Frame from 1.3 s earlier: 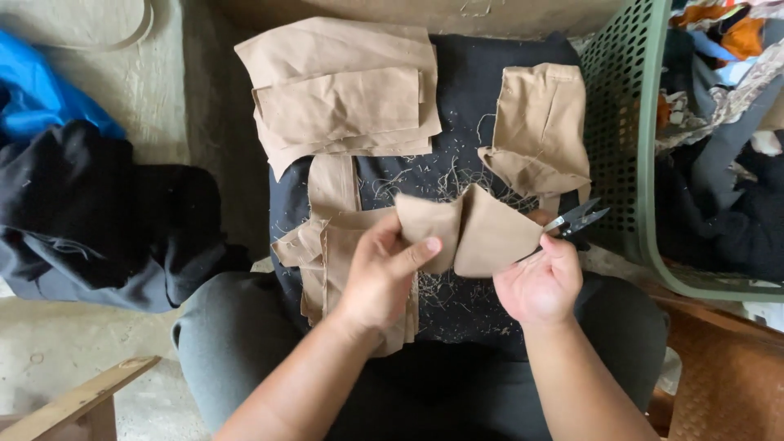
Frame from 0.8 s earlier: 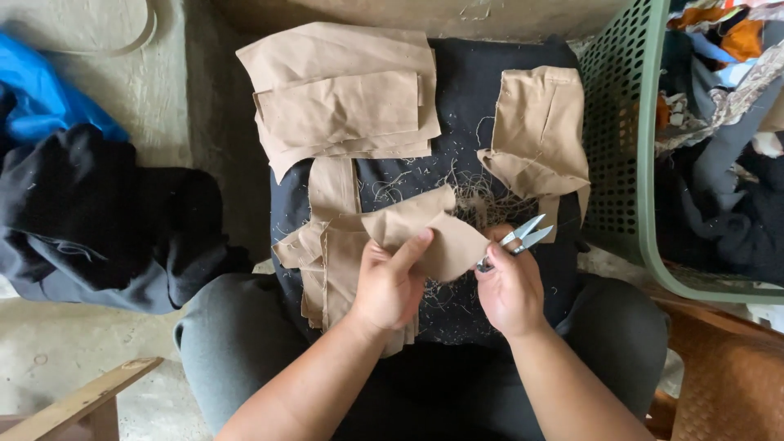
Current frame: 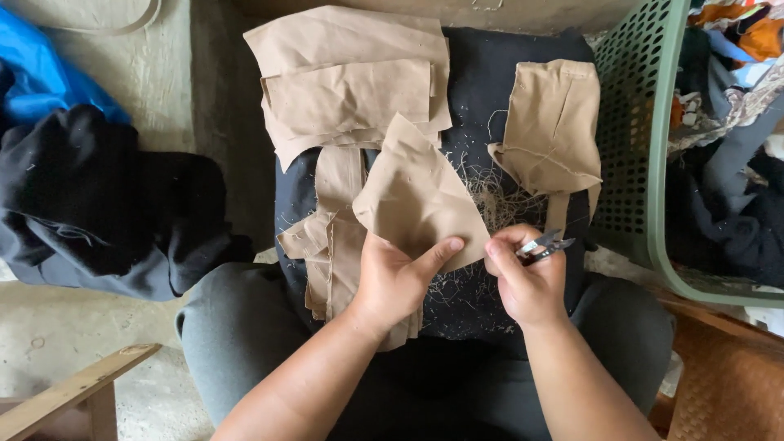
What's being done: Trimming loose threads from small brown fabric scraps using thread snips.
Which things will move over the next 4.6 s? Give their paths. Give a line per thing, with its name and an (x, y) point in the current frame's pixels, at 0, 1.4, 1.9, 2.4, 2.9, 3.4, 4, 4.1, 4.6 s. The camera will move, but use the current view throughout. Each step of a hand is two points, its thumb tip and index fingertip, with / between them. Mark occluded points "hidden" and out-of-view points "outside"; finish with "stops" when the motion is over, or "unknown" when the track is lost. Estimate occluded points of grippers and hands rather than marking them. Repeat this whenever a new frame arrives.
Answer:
small brown fabric scrap: (419, 198) (419, 195) (438, 206) (433, 205) (452, 214) (459, 227) (457, 230) (457, 229) (461, 242)
black metal thread snips: (541, 247) (562, 236) (558, 237) (559, 239) (565, 240) (558, 238) (563, 230) (567, 227) (560, 232)
left hand: (469, 238)/(432, 205) (456, 234)/(425, 214) (471, 256)/(441, 222) (472, 257)/(441, 222) (485, 265)/(458, 222) (456, 255)/(455, 209) (464, 254)/(459, 207) (461, 254)/(456, 204) (476, 265)/(476, 217)
right hand: (490, 242)/(484, 245) (511, 234)/(504, 235) (504, 236)/(499, 240) (504, 237)/(500, 236) (511, 230)/(508, 235) (506, 236)/(503, 241) (511, 227)/(508, 232) (516, 226)/(512, 227) (507, 229)/(505, 229)

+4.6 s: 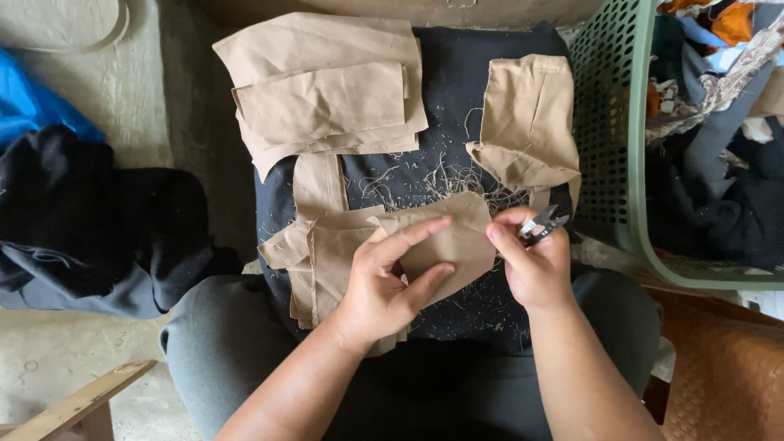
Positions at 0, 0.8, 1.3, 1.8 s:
black metal thread snips: (540, 227) (544, 212) (563, 210) (558, 218)
left hand: (455, 266)/(450, 218) (464, 278)/(464, 231) (457, 270)/(455, 223) (471, 277)/(474, 233)
right hand: (489, 227)/(487, 227) (505, 219)/(491, 210) (515, 212)/(508, 217) (510, 215)/(507, 220)

